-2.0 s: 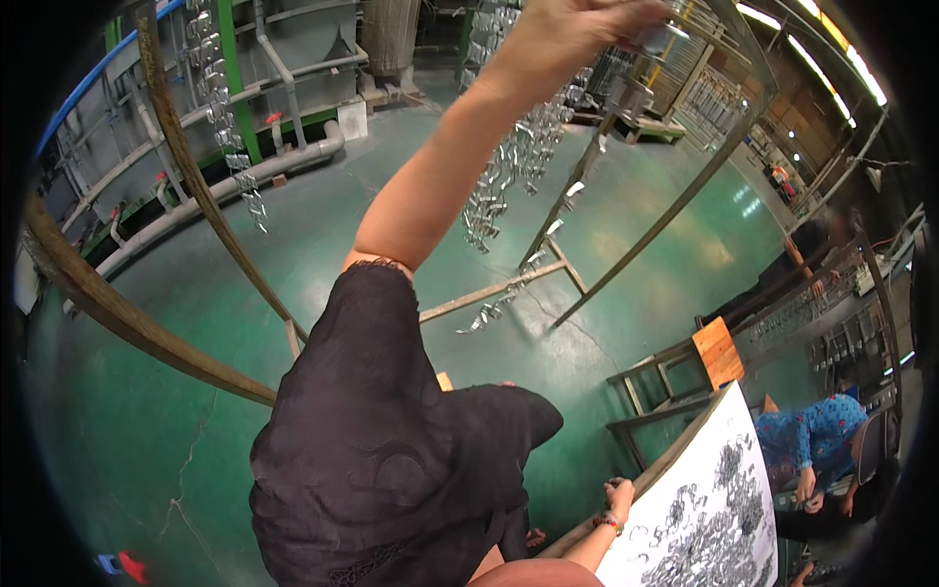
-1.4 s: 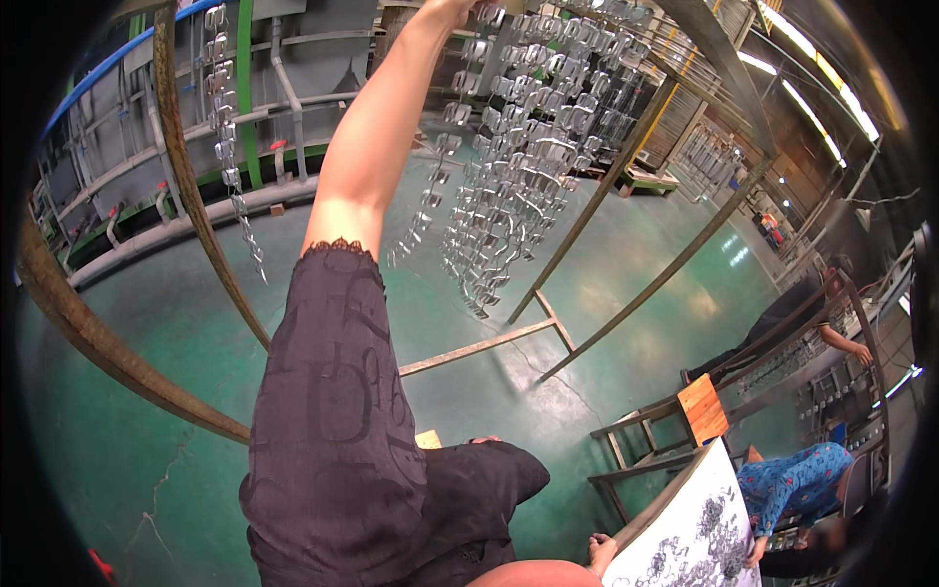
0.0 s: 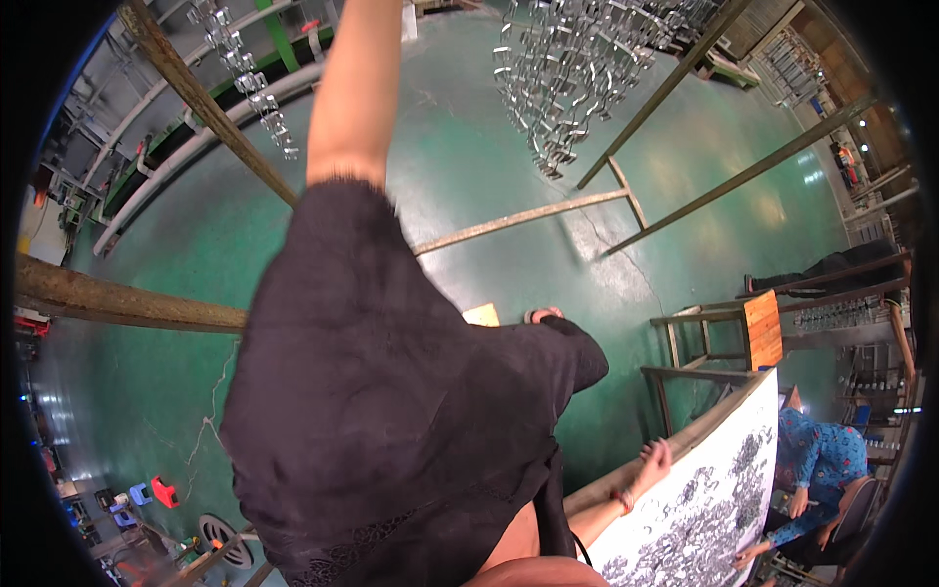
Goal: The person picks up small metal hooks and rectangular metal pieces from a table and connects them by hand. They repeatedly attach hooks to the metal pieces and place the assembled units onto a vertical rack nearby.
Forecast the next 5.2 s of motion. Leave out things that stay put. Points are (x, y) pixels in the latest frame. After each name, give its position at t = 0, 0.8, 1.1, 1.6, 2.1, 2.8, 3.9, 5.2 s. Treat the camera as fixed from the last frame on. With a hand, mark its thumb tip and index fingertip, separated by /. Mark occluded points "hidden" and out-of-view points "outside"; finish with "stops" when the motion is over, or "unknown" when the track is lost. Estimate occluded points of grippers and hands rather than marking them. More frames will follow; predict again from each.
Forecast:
short chain of metal buckles and hooks: hidden hidden (608, 562) (579, 578) (607, 563) (622, 534) (621, 521) (629, 515)
right hand: (660, 451)/(661, 446) (643, 560)/(636, 562) (607, 570)/(610, 567) (588, 585)/(595, 586) (605, 565)/(611, 566) (620, 541)/(624, 542) (612, 558)/(628, 553) (626, 523)/(631, 525)

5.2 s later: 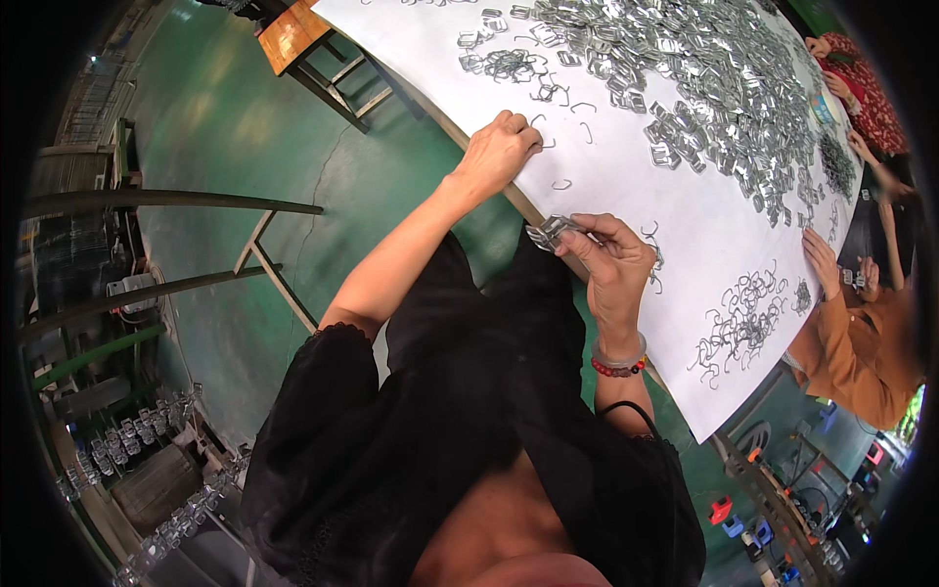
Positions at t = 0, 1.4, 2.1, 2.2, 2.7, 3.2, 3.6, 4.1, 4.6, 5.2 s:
short chain of metal buckles and hooks: (550, 232) (515, 226) (526, 230) (530, 229) (523, 226) (524, 232) (521, 239) (522, 241) (507, 251) (512, 248)
rectangular metal buckle: hidden hidden hidden hidden hidden hidden hidden hidden (678, 164) (519, 235)
small wire hook: hidden hidden hidden hidden hidden (536, 129) (535, 198) hidden hidden hidden
left hand: (532, 149)/(535, 139) (503, 231)/(508, 226) (517, 239)/(517, 227) (518, 245)/(518, 231) (504, 215)/(508, 197) (524, 125)/(519, 119) (512, 210)/(514, 199) (512, 227)/(513, 224) (500, 246)/(501, 242) (505, 255)/(504, 236)
right hand: (566, 233)/(571, 217) (663, 173)/(653, 145) (543, 239)/(546, 218) (547, 238)/(550, 217) (541, 229)/(543, 213) (538, 235)/(539, 220) (543, 231)/(552, 207) (619, 200)/(615, 191) (659, 166)/(669, 168) (531, 245)/(531, 224)

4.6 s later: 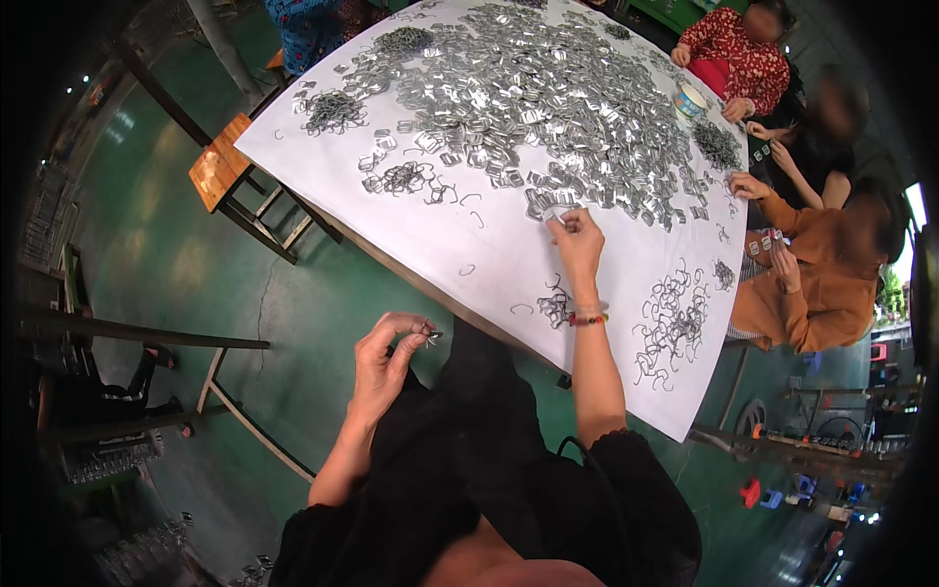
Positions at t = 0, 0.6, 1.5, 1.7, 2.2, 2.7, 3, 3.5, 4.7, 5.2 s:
short chain of metal buckles and hooks: (430, 336) (433, 332) (432, 323) (433, 314) (443, 317) (429, 324) (421, 332) (431, 324) (434, 317) (433, 327)
rectangular metal buckle: (560, 217) (434, 319) hidden hidden hidden hidden hidden hidden hidden hidden
rectangular metal buckle: hidden hidden hidden hidden hidden (541, 208) (532, 212) (431, 309) hidden hidden
small wire hook: hidden hidden (427, 184) (445, 231) (444, 293) hidden hidden hidden hidden hidden
small wire hook: hidden hidden hidden hidden hidden hidden hidden hidden (437, 250) (434, 299)
left hand: (423, 334)/(422, 330) (429, 340)/(424, 325) (429, 189)/(428, 186) (432, 252)/(432, 247) (440, 314)/(431, 307) (422, 328)/(419, 324) (415, 332)/(412, 328) (428, 337)/(422, 330) (429, 266)/(422, 265) (430, 319)/(423, 309)
right hand: (545, 226)/(554, 224) (445, 325)/(441, 308) (442, 325)/(436, 311) (446, 316)/(443, 300) (450, 314)/(448, 298) (555, 208)/(544, 192) (532, 208)/(533, 196) (441, 318)/(431, 298) (444, 314)/(440, 302) (444, 321)/(441, 309)

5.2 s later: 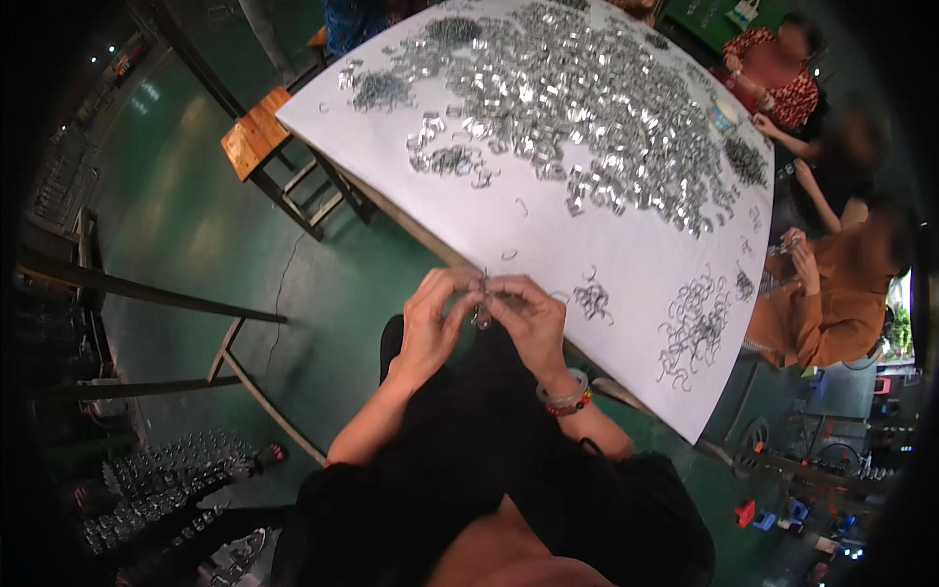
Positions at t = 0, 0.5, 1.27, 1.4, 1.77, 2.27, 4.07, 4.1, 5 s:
left hand: (477, 297)/(473, 287) (457, 309)/(452, 308) (475, 315)/(471, 299) (455, 269)/(452, 252) (478, 168)/(479, 162) (466, 163)/(473, 148) (476, 300)/(473, 290) (475, 300)/(472, 291) (441, 171)/(435, 170)
right hand: (490, 301)/(488, 288) (570, 215)/(575, 200) (495, 299)/(492, 282) (494, 298)/(490, 284) (490, 309)/(486, 299) (481, 310)/(476, 301) (494, 281)/(490, 260) (494, 281)/(488, 262) (489, 294)/(483, 281)

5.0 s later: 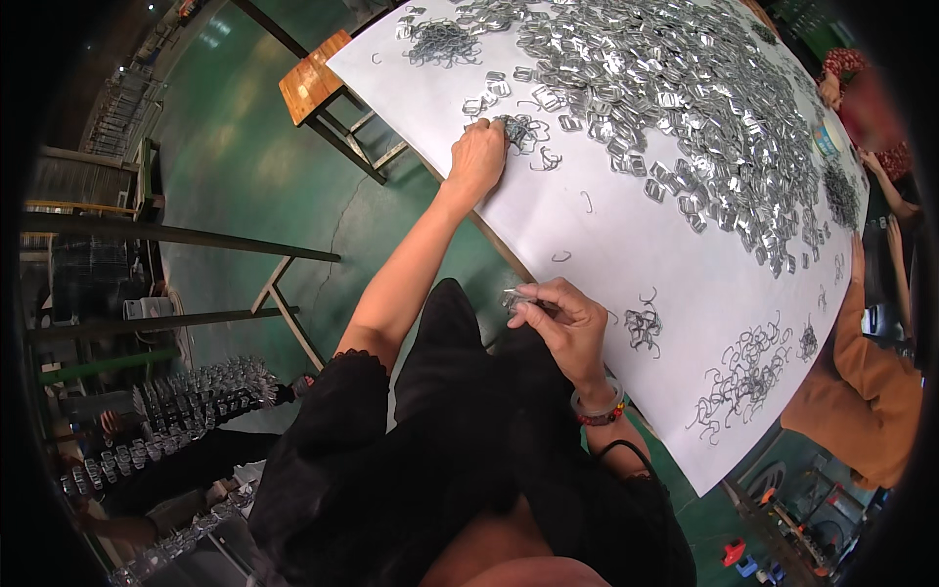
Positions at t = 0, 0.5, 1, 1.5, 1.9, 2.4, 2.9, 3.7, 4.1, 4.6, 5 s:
short chain of metal buckles and hooks: (514, 301) (502, 317) (502, 329) (500, 344) (512, 323) (516, 300) (493, 300) (484, 333) (484, 329) (505, 302) (499, 300)
rectangular metal buckle: hidden hidden hidden (663, 177) (549, 283) (522, 290) hidden hidden hidden hidden hidden
small wire hook: (499, 126) (529, 229) (505, 287) hidden hidden hidden hidden hidden hidden hidden hidden
small wire hook: hidden hidden hidden hidden hidden hidden hidden hidden (506, 157) (499, 291) (495, 276)
left hand: (503, 140)/(497, 138) (520, 250)/(522, 244) (502, 304)/(500, 296) (496, 342)/(489, 348) (507, 317)/(504, 315) (508, 314)/(504, 304) (469, 125)/(474, 119) (515, 153)/(506, 142) (514, 165)/(510, 159) (494, 307)/(487, 296) (486, 292)/(479, 286)
right hand: (523, 306)/(519, 290) (526, 307)/(526, 286) (520, 317)/(519, 294) (662, 190)/(659, 172) (554, 290)/(552, 263) (525, 299)/(523, 280) (506, 316)/(500, 304) (496, 334)/(488, 320) (496, 332)/(489, 316) (509, 302)/(511, 282) (511, 288)/(508, 266)

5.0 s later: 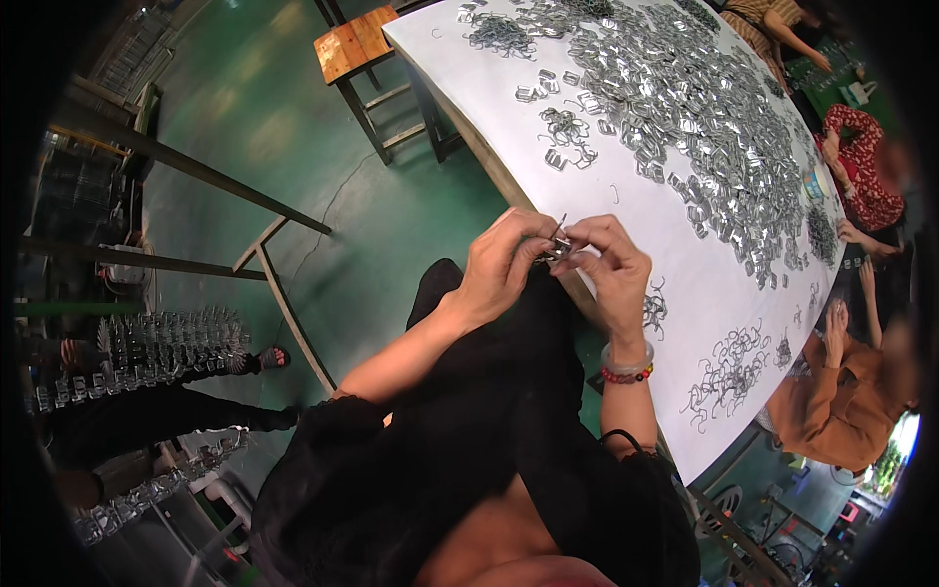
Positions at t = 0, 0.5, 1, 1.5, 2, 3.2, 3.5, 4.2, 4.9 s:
short chain of metal buckles and hooks: (558, 249) (539, 251) (551, 255) (540, 262) (540, 236) hidden hidden hidden hidden
rectangular metal buckle: (556, 160) (556, 150) (577, 220) hidden hidden hidden hidden hidden hidden
left hand: (548, 241)/(547, 232) (532, 239)/(536, 234) (548, 245)/(554, 235) (561, 136)/(566, 136) (530, 113)/(540, 105) (573, 274)/(569, 265) (537, 288)/(532, 279) (504, 278)/(496, 271) (523, 285)/(524, 283)
right hand: (568, 242)/(569, 222) (563, 163)/(559, 145) (584, 232)/(585, 212) (554, 267)/(547, 253) (544, 247)/(539, 231) (691, 211)/(682, 195) (706, 197)/(722, 189) (699, 198)/(713, 196) (716, 223)/(723, 215)

